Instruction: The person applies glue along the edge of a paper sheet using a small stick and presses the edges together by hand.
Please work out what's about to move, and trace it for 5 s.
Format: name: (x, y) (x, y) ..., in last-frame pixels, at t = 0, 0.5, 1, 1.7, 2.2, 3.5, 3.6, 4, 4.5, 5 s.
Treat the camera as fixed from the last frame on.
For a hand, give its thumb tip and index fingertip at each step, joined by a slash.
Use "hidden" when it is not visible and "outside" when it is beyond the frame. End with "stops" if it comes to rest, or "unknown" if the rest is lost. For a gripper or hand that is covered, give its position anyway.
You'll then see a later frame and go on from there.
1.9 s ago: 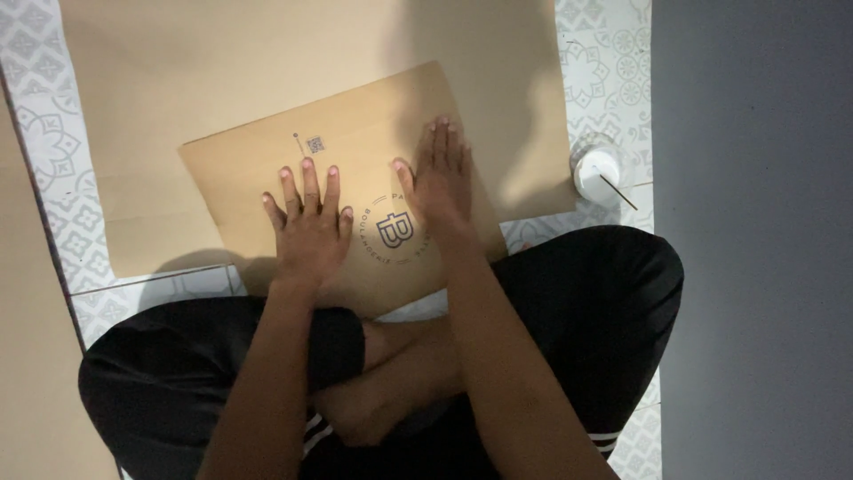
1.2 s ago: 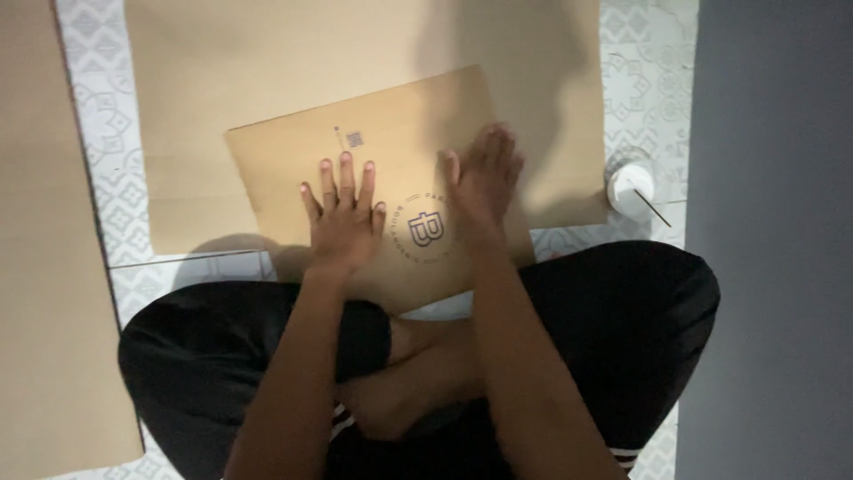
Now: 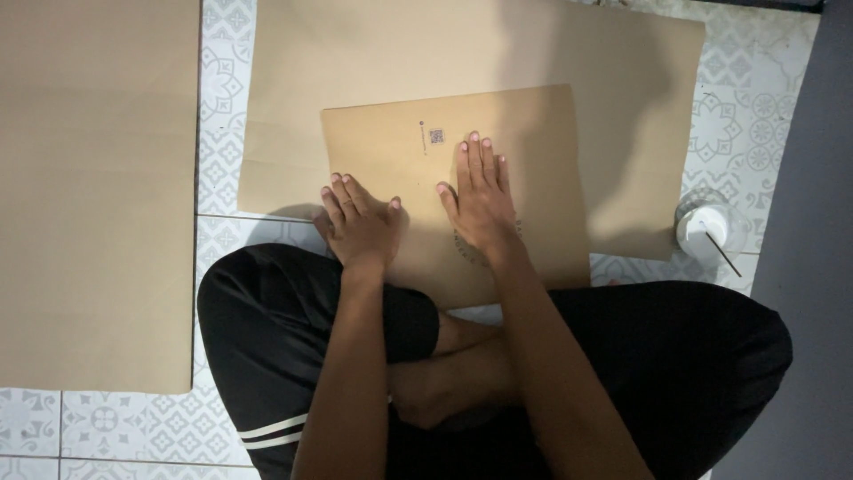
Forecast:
brown paper bag with Paris Baguette logo: (460, 203) (460, 203) (459, 202) (455, 205) (454, 210) (452, 202) (450, 202) (459, 180) (473, 149) (469, 143)
left hand: (395, 197)/(344, 179) (419, 203)/(391, 165) (406, 212)/(373, 170) (409, 216)/(351, 172) (415, 212)/(349, 173) (421, 211)/(351, 172) (420, 212)/(352, 172) (382, 215)/(350, 185) (410, 230)/(405, 231) (375, 196)/(360, 196)
right hand: (438, 188)/(462, 146) (438, 188)/(462, 147) (402, 211)/(408, 164) (414, 208)/(449, 159) (443, 198)/(481, 157) (511, 165)/(557, 146) (509, 168)/(554, 149) (442, 202)/(481, 161) (484, 172)/(478, 131) (410, 215)/(403, 180)

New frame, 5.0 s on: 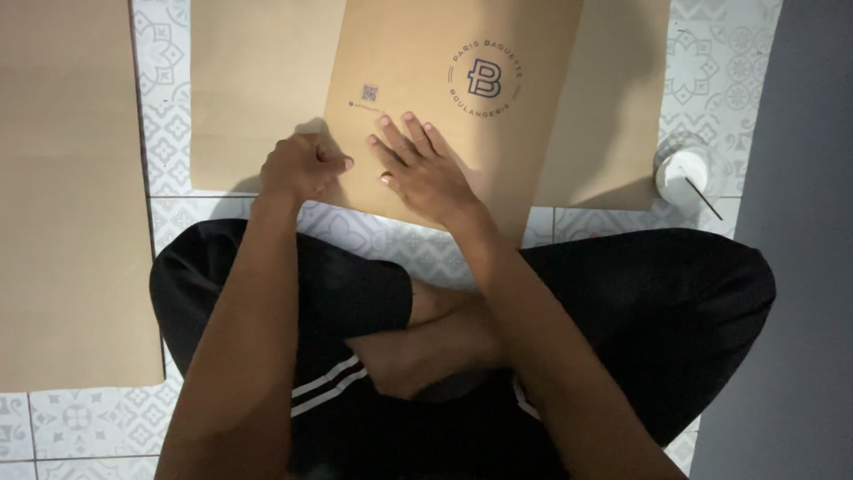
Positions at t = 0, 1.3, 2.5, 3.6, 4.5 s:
brown paper bag with Paris Baguette logo: (437, 99) (446, 83) (443, 78) (442, 79) (442, 85)
left hand: (343, 163)/(327, 165) (375, 191)/(368, 135) (394, 182)/(371, 132) (400, 191)/(385, 147) (432, 181)/(404, 126)
right hand: (381, 180)/(370, 143) (409, 169)/(383, 161) (410, 204)/(404, 202) (379, 159)/(395, 118) (359, 99)/(389, 48)

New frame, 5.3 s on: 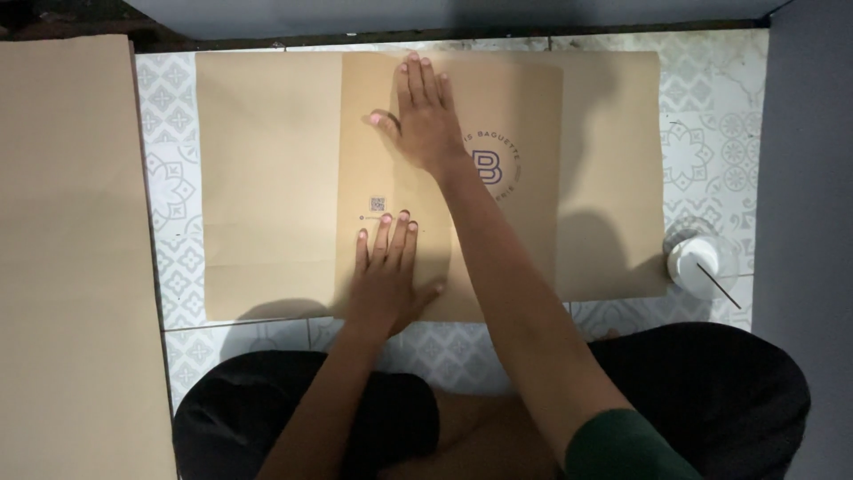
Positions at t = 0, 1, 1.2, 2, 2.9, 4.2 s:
brown paper bag with Paris Baguette logo: (449, 189) (450, 192) (457, 189) (674, 127) (674, 177) (730, 206)
left hand: (444, 286)/(411, 224) (385, 226)/(365, 202) (387, 220)/(342, 206) (554, 181)/(546, 164) (553, 220)/(548, 176) (676, 234)/(652, 238)
right hand: (371, 117)/(402, 64) (538, 161)/(547, 148) (551, 186)/(569, 176) (806, 85)/(799, 73) (815, 151)/(816, 153) (773, 132)/(744, 128)

